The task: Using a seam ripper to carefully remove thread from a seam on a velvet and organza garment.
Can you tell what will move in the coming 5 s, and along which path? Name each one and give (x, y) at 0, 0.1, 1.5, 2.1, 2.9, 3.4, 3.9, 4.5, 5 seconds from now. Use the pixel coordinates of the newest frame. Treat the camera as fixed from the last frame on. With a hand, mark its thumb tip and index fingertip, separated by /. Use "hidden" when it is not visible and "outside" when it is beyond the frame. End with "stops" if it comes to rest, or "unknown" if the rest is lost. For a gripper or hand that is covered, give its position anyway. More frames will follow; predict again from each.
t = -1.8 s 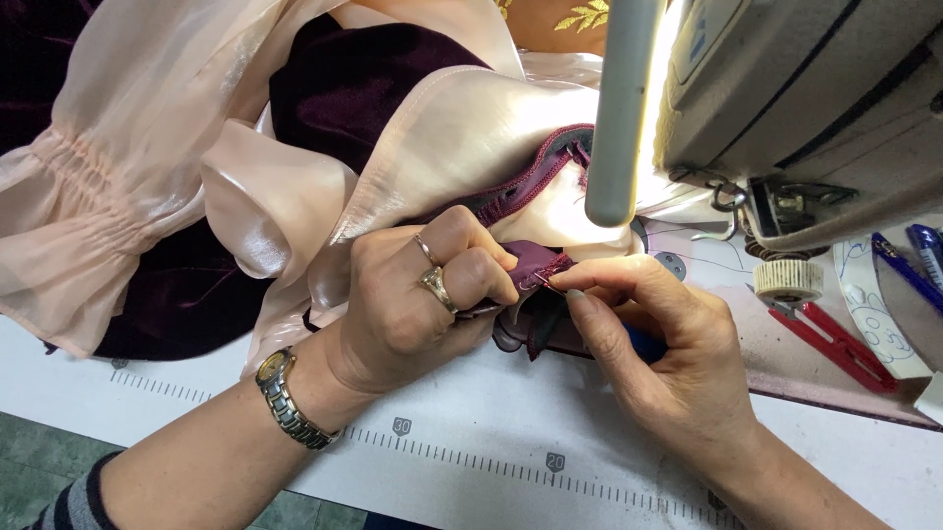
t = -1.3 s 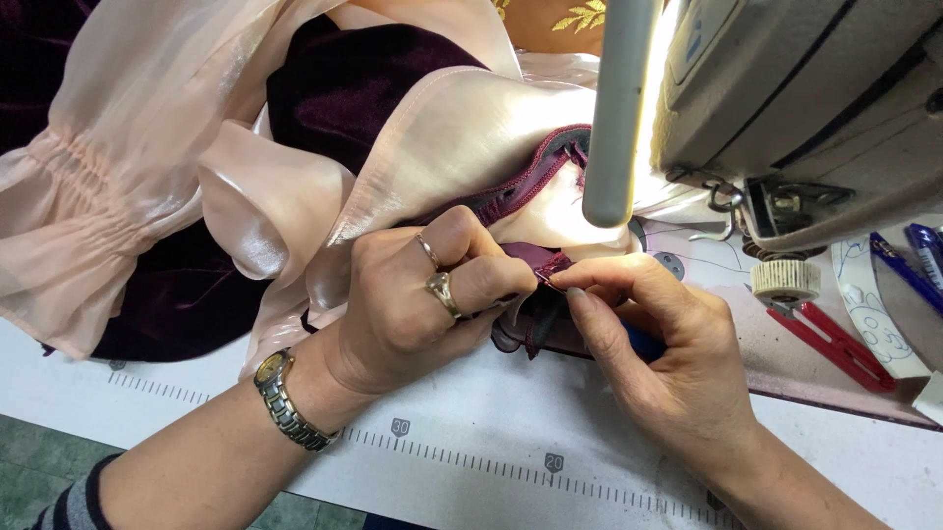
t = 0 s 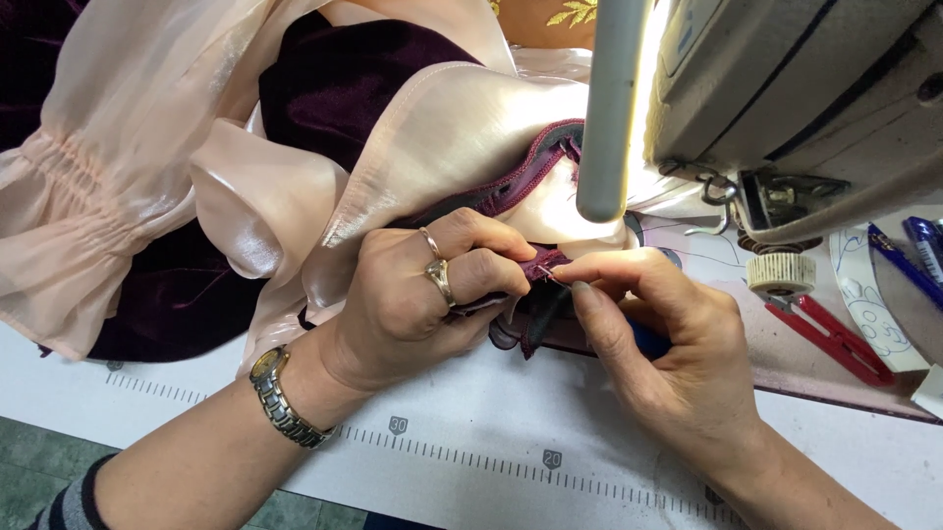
blue seam ripper: (645, 337) (647, 337) (632, 338) (620, 333) (622, 336) (616, 337) (568, 294) (649, 332) (633, 341)
left hand: (530, 281)/(524, 284) (530, 281)/(524, 286) (527, 281)/(521, 290) (525, 275)/(516, 284) (523, 278)/(518, 277) (528, 276)/(521, 280) (537, 285)/(535, 298) (515, 264)/(526, 286) (513, 266)/(524, 289)
right hand: (581, 293)/(565, 277) (583, 292)/(566, 273) (569, 299)/(550, 281) (559, 304)/(553, 278) (566, 298)/(559, 270) (568, 291)/(546, 251) (583, 274)/(547, 266) (589, 278)/(569, 256) (573, 296)/(556, 269)

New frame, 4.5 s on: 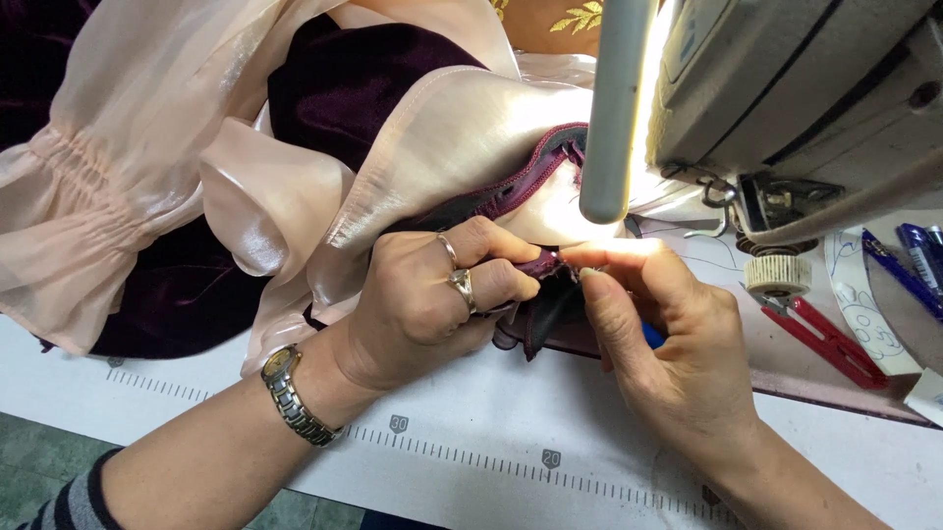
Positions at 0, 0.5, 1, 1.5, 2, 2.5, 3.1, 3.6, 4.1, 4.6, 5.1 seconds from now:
blue seam ripper: (648, 334) (633, 343) (630, 344) (628, 344) (624, 340) (615, 335) stops
left hand: (518, 266)/(529, 288) (516, 268)/(527, 291) (517, 277)/(521, 292) (522, 278)/(521, 294) (523, 285)/(523, 295) (530, 284)/(520, 291) stops
right hand: (590, 281)/(571, 260) (574, 299)/(558, 272) (571, 302)/(554, 279) (571, 304)/(554, 278) (568, 305)/(553, 277) (562, 310)/(554, 281) (559, 308)/(551, 282) (560, 307)/(553, 282) (556, 311)/(555, 280) (557, 307)/(556, 280) (557, 303)/(546, 263)

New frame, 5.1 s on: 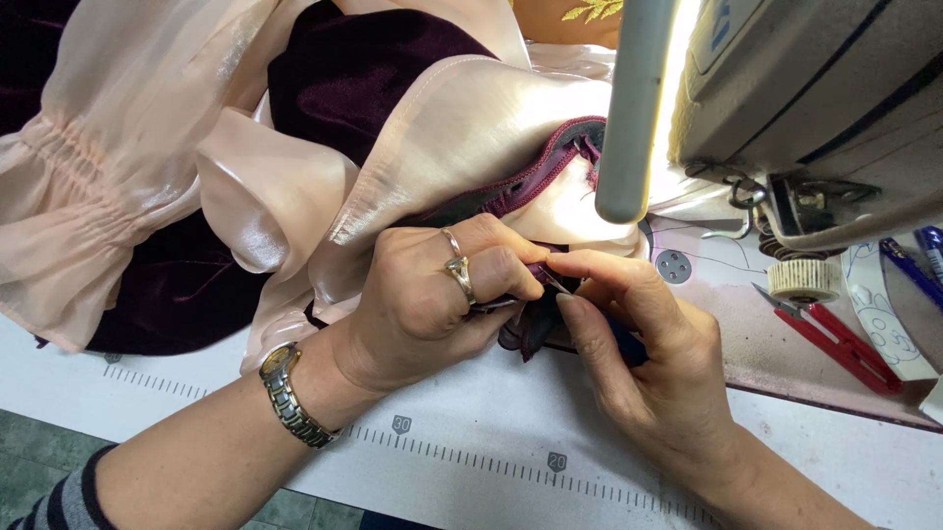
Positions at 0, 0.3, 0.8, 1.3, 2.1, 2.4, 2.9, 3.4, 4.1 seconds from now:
blue seam ripper: (625, 339) (652, 336) (630, 313) (613, 314) (643, 318) (675, 308) (625, 326) (633, 303) (631, 337)
left hand: (544, 283)/(533, 295) (542, 281)/(534, 295) (539, 280)/(532, 308) (547, 294)/(539, 322) (540, 291)/(534, 308) (541, 285)/(532, 307) (543, 295)/(542, 248) (527, 248)/(529, 284) (520, 252)/(512, 294)
right hand: (568, 304)/(558, 262) (602, 285)/(578, 256) (574, 297)/(571, 293) (572, 301)/(569, 291) (597, 327)/(604, 326) (615, 293)/(622, 300) (562, 315)/(564, 247) (577, 286)/(580, 258) (573, 297)/(557, 265)

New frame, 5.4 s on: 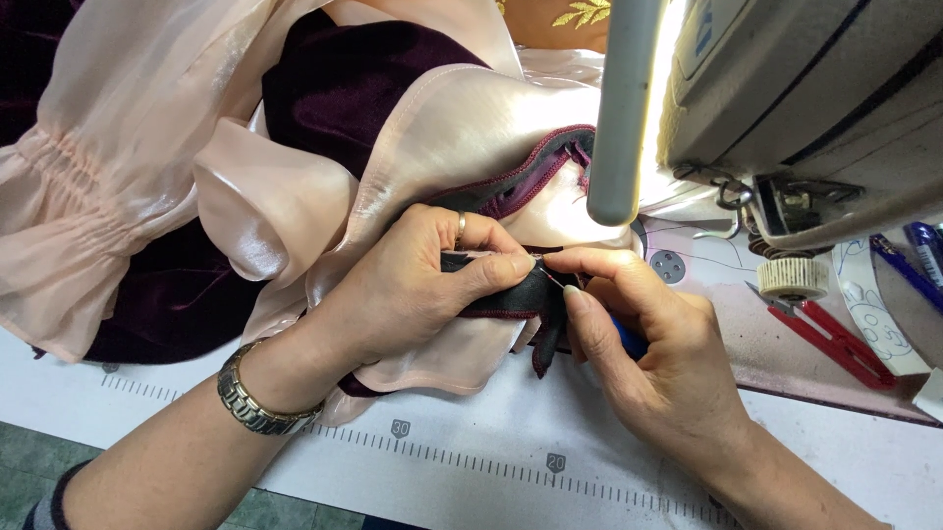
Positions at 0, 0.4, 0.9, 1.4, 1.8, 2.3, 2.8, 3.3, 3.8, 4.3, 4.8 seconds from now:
blue seam ripper: (626, 336) (624, 335) (612, 331) (630, 328) (640, 336) (794, 340) (731, 320) stops
red thread snips: (830, 339) (830, 339) (830, 339) (830, 339) (830, 339) (830, 317) (830, 300) (596, 337) (618, 328) stops
left hand: (525, 262)/(525, 289) (521, 261)/(522, 292) (522, 260)/(522, 296) (544, 283)/(536, 294) (540, 280)/(534, 288) (536, 280)/(529, 291) (539, 279)/(525, 291) (534, 267)/(521, 289) (526, 260)/(525, 302) (533, 264)/(525, 313) (531, 262)/(519, 310)
right hand: (570, 299)/(551, 264) (568, 300)/(549, 264) (558, 305)/(555, 260) (570, 290)/(546, 263) (581, 298)/(563, 251) (713, 308)/(798, 346) (835, 346)/(802, 272) (600, 334)/(541, 264) (580, 333)/(583, 299) (576, 327)/(580, 289) (575, 324)/(582, 281)

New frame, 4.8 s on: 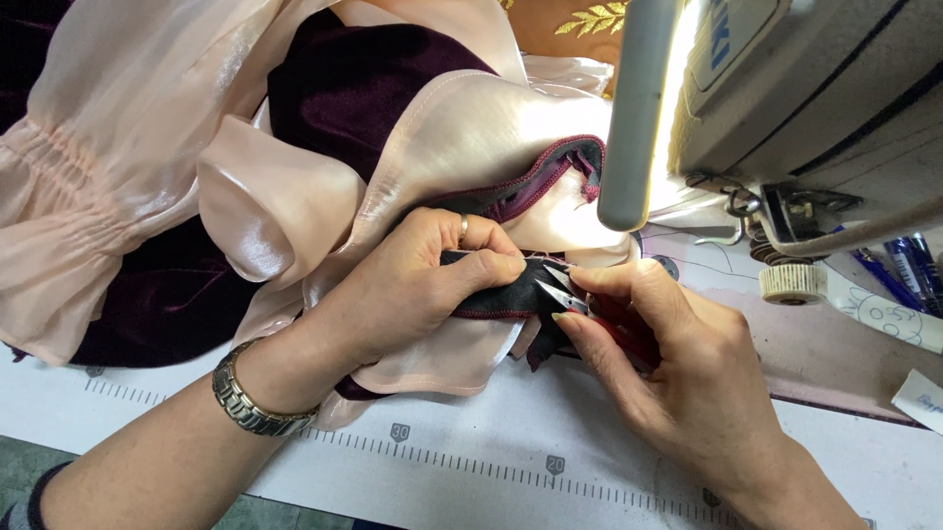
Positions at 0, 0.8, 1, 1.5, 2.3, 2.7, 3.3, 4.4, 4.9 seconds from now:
red thread snips: (614, 319) (610, 321) (610, 321) (607, 321) (608, 319) (605, 316) (606, 318) (777, 342) (825, 355)
left hand: (526, 262)/(514, 309) (524, 279)/(531, 296) (524, 290)/(531, 296) (526, 293)/(536, 296) (525, 291)/(535, 294) (522, 288)/(534, 292) (523, 289)/(532, 293) (499, 286)/(515, 287) (503, 276)/(525, 287)
right hand: (567, 323)/(574, 281) (564, 326)/(568, 285) (564, 324)/(570, 283) (558, 324)/(564, 286) (559, 320)/(566, 291) (554, 329)/(565, 291) (557, 324)/(564, 295) (683, 319)/(697, 303) (565, 322)/(553, 326)

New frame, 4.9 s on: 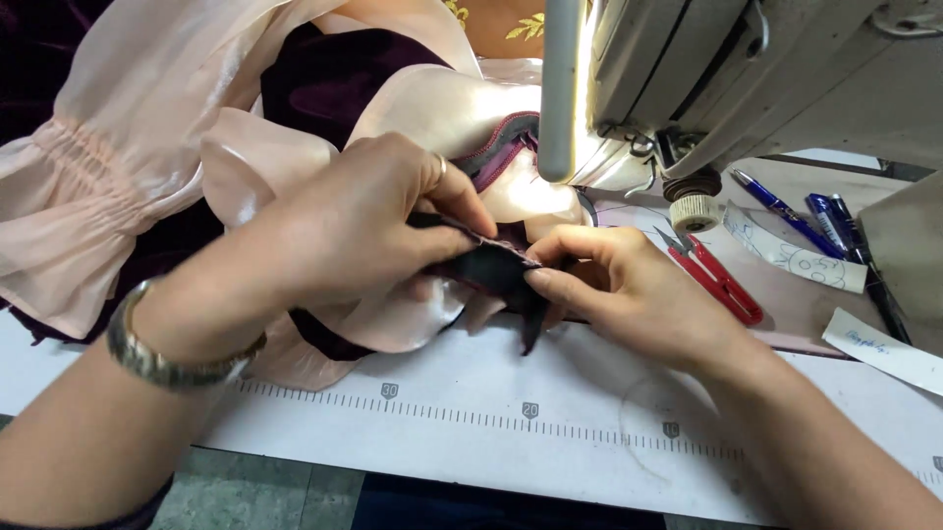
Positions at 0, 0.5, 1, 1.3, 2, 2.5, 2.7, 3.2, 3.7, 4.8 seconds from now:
blue seam ripper: hidden hidden hidden hidden (663, 271) (580, 230) (566, 226) (605, 277) (599, 280) (589, 279)
left hand: (469, 243)/(490, 253) (530, 243)/(517, 258) (528, 256)/(511, 267) (520, 253)/(504, 261) (517, 255)/(501, 265) (513, 251)/(495, 258) (512, 246)/(496, 254) (516, 241)/(501, 258) (514, 249)/(501, 254) (516, 251)/(505, 260)
right hand: (527, 281)/(518, 288) (554, 240)/(575, 283) (545, 242)/(544, 256) (568, 253)/(575, 256) (673, 285)/(657, 272) (590, 255)/(535, 268) (574, 254)/(539, 246) (554, 265)/(526, 234) (547, 264)/(520, 236) (540, 265)/(518, 239)

